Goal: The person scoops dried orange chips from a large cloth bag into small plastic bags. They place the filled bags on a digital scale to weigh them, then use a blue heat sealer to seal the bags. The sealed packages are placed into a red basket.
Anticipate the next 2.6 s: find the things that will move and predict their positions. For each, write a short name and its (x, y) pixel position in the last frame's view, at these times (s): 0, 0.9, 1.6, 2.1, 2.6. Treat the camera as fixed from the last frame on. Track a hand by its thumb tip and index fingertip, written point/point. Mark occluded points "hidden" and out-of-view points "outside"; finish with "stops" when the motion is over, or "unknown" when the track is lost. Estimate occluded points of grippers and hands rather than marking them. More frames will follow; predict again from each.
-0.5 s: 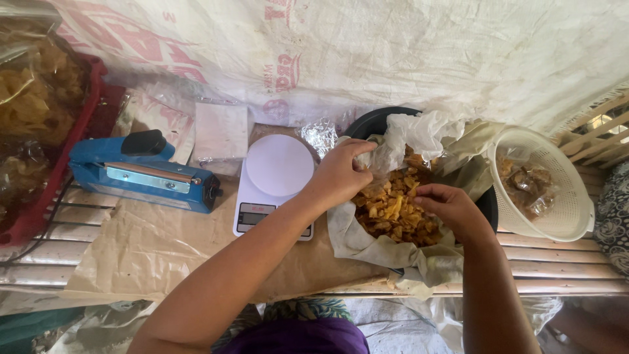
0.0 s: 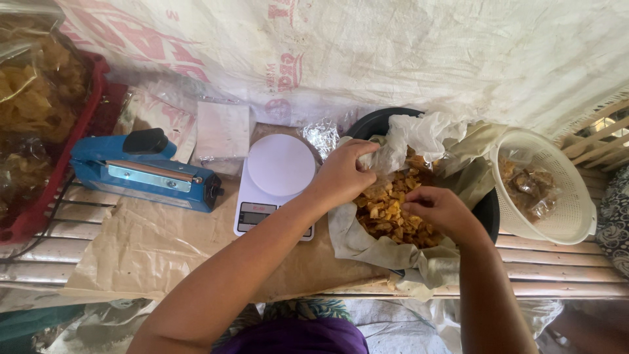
dried orange chip: hidden hidden hidden (420, 182) (409, 159)
right hand: (404, 206)/(404, 203) (377, 211)/(380, 202) (417, 166)/(413, 161) (428, 180)/(426, 174) (418, 161)/(412, 155)

